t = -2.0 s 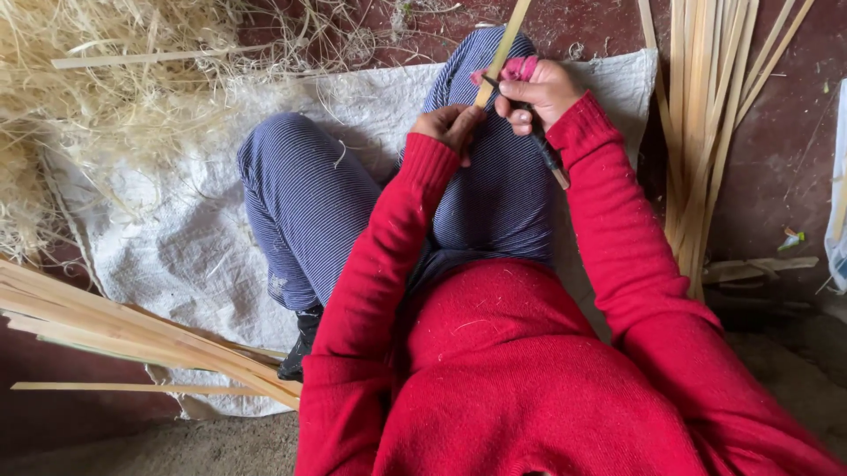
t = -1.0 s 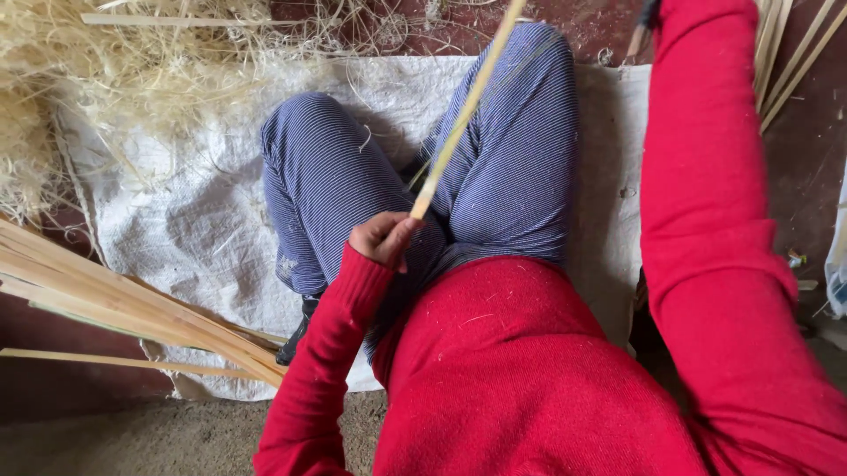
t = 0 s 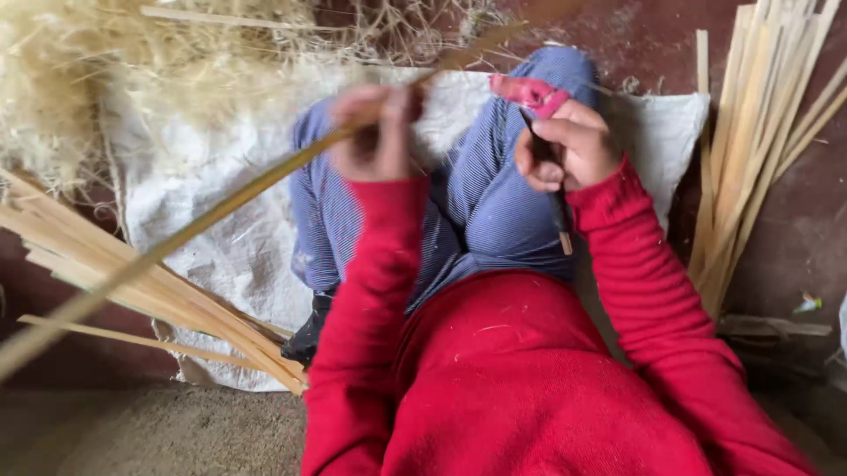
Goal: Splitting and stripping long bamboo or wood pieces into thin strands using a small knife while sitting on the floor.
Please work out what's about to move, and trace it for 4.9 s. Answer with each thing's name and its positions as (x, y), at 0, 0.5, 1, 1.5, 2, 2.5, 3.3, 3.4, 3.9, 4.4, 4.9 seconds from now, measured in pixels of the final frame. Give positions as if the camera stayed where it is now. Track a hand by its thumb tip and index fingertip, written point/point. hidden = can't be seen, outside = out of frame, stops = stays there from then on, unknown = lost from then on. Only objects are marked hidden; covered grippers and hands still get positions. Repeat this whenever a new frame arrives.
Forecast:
small knife with black-wrapped handle: (551, 182) (586, 156) (556, 178) (587, 162) (669, 107) (636, 142) (593, 158) (592, 162) (586, 157) (580, 158) (574, 154)
long thin bamboo strip: (298, 159) (461, 113) (444, 190) (466, 174) (404, 163) (469, 124) (580, 60) (589, 55) (591, 41) (572, 49) (546, 88)
left hand: (397, 98)/(379, 101) (452, 125)/(440, 123) (492, 150)/(480, 160) (470, 174)/(459, 184) (359, 198)/(353, 205) unknown
right hand: (540, 124)/(509, 121) (596, 81)/(601, 81) (534, 119)/(508, 100) (566, 98)/(548, 78) (679, 45)/(684, 36) (655, 57)/(641, 34) (577, 105)/(568, 94) (574, 106)/(563, 96) (560, 101)/(549, 92) (545, 109)/(546, 108) (551, 102)/(538, 94)

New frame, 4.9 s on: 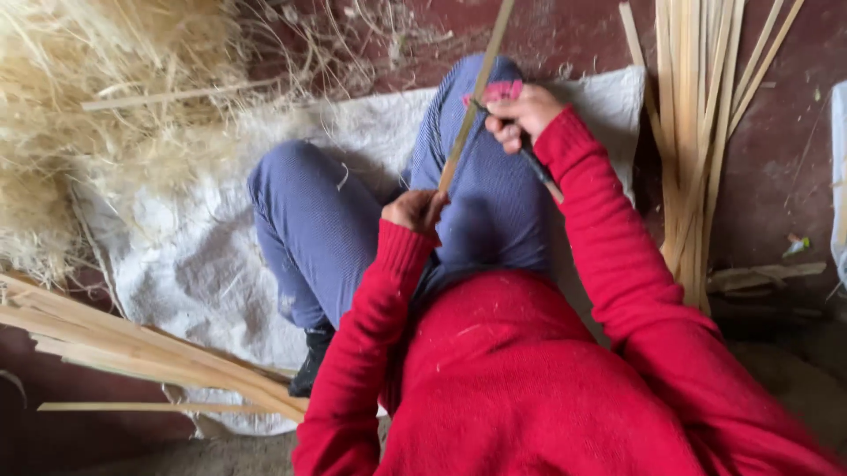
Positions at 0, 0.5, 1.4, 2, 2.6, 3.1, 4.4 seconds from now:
small knife with black-wrapped handle: (521, 148) (528, 156) (531, 148) (529, 153) (504, 175) (473, 180) (479, 148)
long thin bamboo strip: (478, 93) (508, 55) (486, 88) (493, 85) (488, 30) (461, 10) (487, 46)
left hand: (445, 189)/(447, 206) (478, 123)/(470, 139) (454, 172)/(456, 188) (463, 168)/(461, 188) (439, 139)/(450, 118) (392, 182)/(399, 168) (248, 184)/(260, 185)
right hand: (487, 104)/(473, 99) (487, 113)/(475, 99) (489, 104)/(496, 101) (489, 111)/(471, 106) (472, 139)/(461, 125) (433, 143)/(440, 157) (441, 101)/(443, 127)

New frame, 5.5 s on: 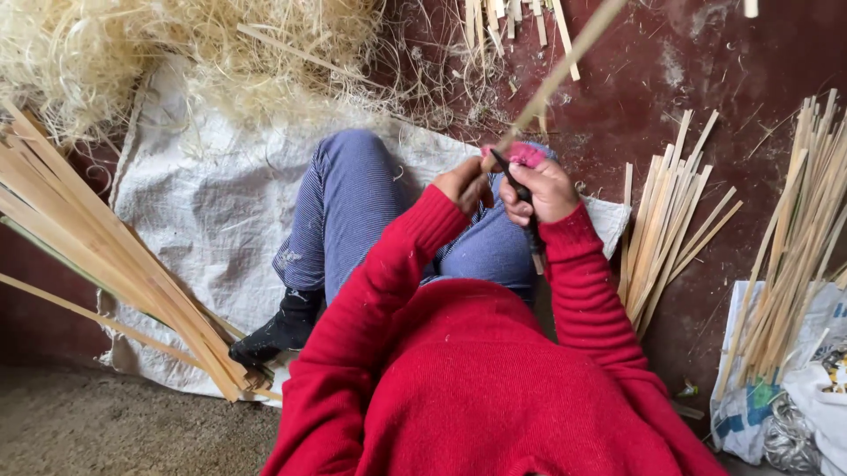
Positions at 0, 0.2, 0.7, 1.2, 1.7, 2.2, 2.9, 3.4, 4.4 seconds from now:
small knife with black-wrapped handle: (523, 205) (505, 214) (506, 216) (550, 176) (503, 218) (507, 218) (518, 205) (544, 179) (575, 187)
long thin bamboo strip: (559, 71) (529, 82) (541, 88) (530, 106) (519, 93) (524, 100) (526, 112) (536, 113) (556, 120)
left hand: (489, 179)/(491, 184) (478, 182)/(485, 177) (478, 190)/(475, 191) (473, 196)/(470, 216) (465, 191)/(464, 193) (472, 185)/(466, 200) (462, 181)/(465, 193) (463, 198)/(463, 209) (470, 199)/(472, 204)
right hand: (509, 166)/(499, 159) (480, 169)/(479, 193) (475, 178)/(473, 173) (528, 131)/(530, 130) (474, 183)/(462, 167) (476, 180)/(469, 173) (496, 161)/(497, 160) (519, 137)/(514, 129) (562, 140)/(545, 114)

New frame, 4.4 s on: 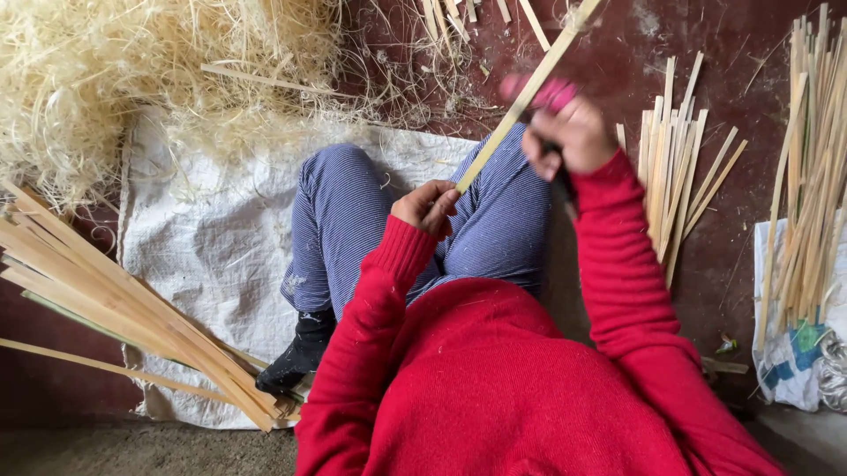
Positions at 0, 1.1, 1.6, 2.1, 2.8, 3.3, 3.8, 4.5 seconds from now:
small knife with black-wrapped handle: (556, 161) (573, 154) (610, 130) (656, 125) (500, 199) (538, 148) (506, 157) (445, 178)
long thin bamboo strip: (524, 98) (532, 138) (527, 161) (488, 197) (450, 173) (439, 223) (397, 177) (411, 154)
left hand: (455, 193)/(459, 197) (458, 220)/(467, 222) (444, 244)/(454, 242) (426, 254)/(433, 254) (441, 198)/(439, 198) (427, 244)/(429, 245) (386, 239)/(391, 242) (329, 86)/(333, 66)
right hand: (533, 117)/(512, 94) (565, 119)/(544, 102) (622, 89)/(621, 74) (695, 57)/(681, 46) (465, 163)/(468, 162) (518, 106)/(509, 97) (476, 84)/(460, 94) (403, 117)/(400, 186)

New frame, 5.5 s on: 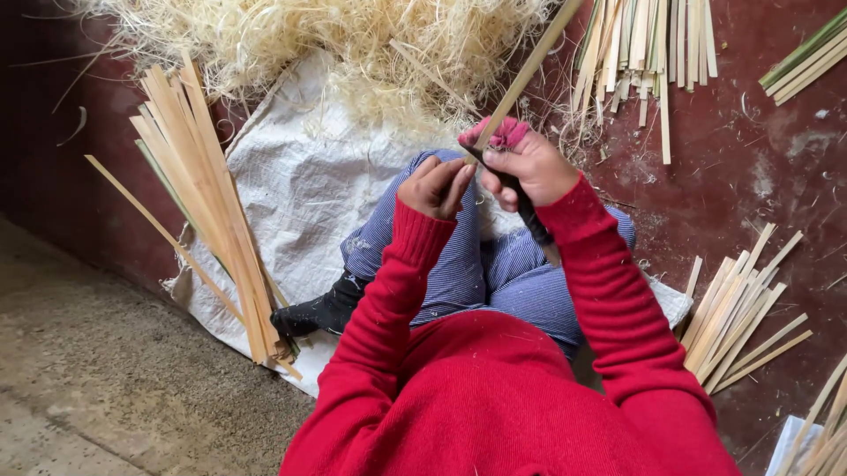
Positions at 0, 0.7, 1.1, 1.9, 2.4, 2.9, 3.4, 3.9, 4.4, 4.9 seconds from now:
small knife with black-wrapped handle: (520, 201) (615, 66) (585, 99) (574, 228) (600, 261) (650, 247) (649, 279) (652, 268) (644, 263) (623, 297)
long thin bamboo strip: (524, 77) (474, 132) (470, 21) (649, 90) (697, 116) (604, 194) (581, 197) (616, 218) (599, 219) (674, 195)
left hand: (468, 168)/(470, 167) (431, 212)/(433, 209) (427, 169)/(436, 172) (516, 184)/(519, 194) (551, 214)/(554, 222) (524, 249)/(525, 257) (513, 247)/(515, 254) (540, 262)/(541, 271) (530, 271)/(531, 280) (538, 252)/(537, 261)
right hand: (482, 160)/(464, 135) outside (545, 24)/(544, 11) (568, 150)/(563, 176) (584, 203)/(581, 193) (640, 176)/(646, 175) (667, 206)/(674, 211) (653, 208)/(657, 213) (651, 197)/(655, 208) (630, 223)/(627, 241)

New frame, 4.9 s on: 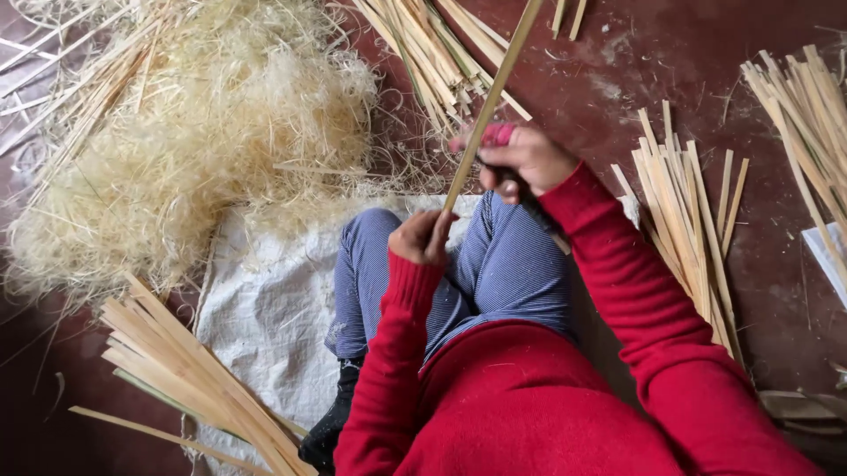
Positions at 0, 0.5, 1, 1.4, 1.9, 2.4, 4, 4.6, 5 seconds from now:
small knife with black-wrapped handle: (521, 196) (520, 201) (567, 156) (651, 98) (523, 206) (593, 134) (527, 275) (598, 268) (577, 222)
long thin bamboo strip: (490, 106) (500, 107) (471, 216) (430, 240) (493, 134) (478, 222) (462, 243) (527, 229) (556, 167)
left hand: (447, 214)/(454, 222) (458, 207)/(466, 211) (448, 272)/(450, 278) (417, 285)/(425, 293) (456, 239)/(463, 246) (444, 299)/(453, 300) (420, 270)/(426, 259) (338, 293)/(330, 264) (310, 268)/(235, 279)
right hand: (479, 143)/(488, 155) (476, 168)/(471, 161) (534, 115)/(517, 105) (630, 47)/(638, 62) (480, 168)/(493, 180) (570, 67)/(564, 62) (502, 235)/(504, 259) (588, 218)/(569, 222) (574, 162)/(569, 178)

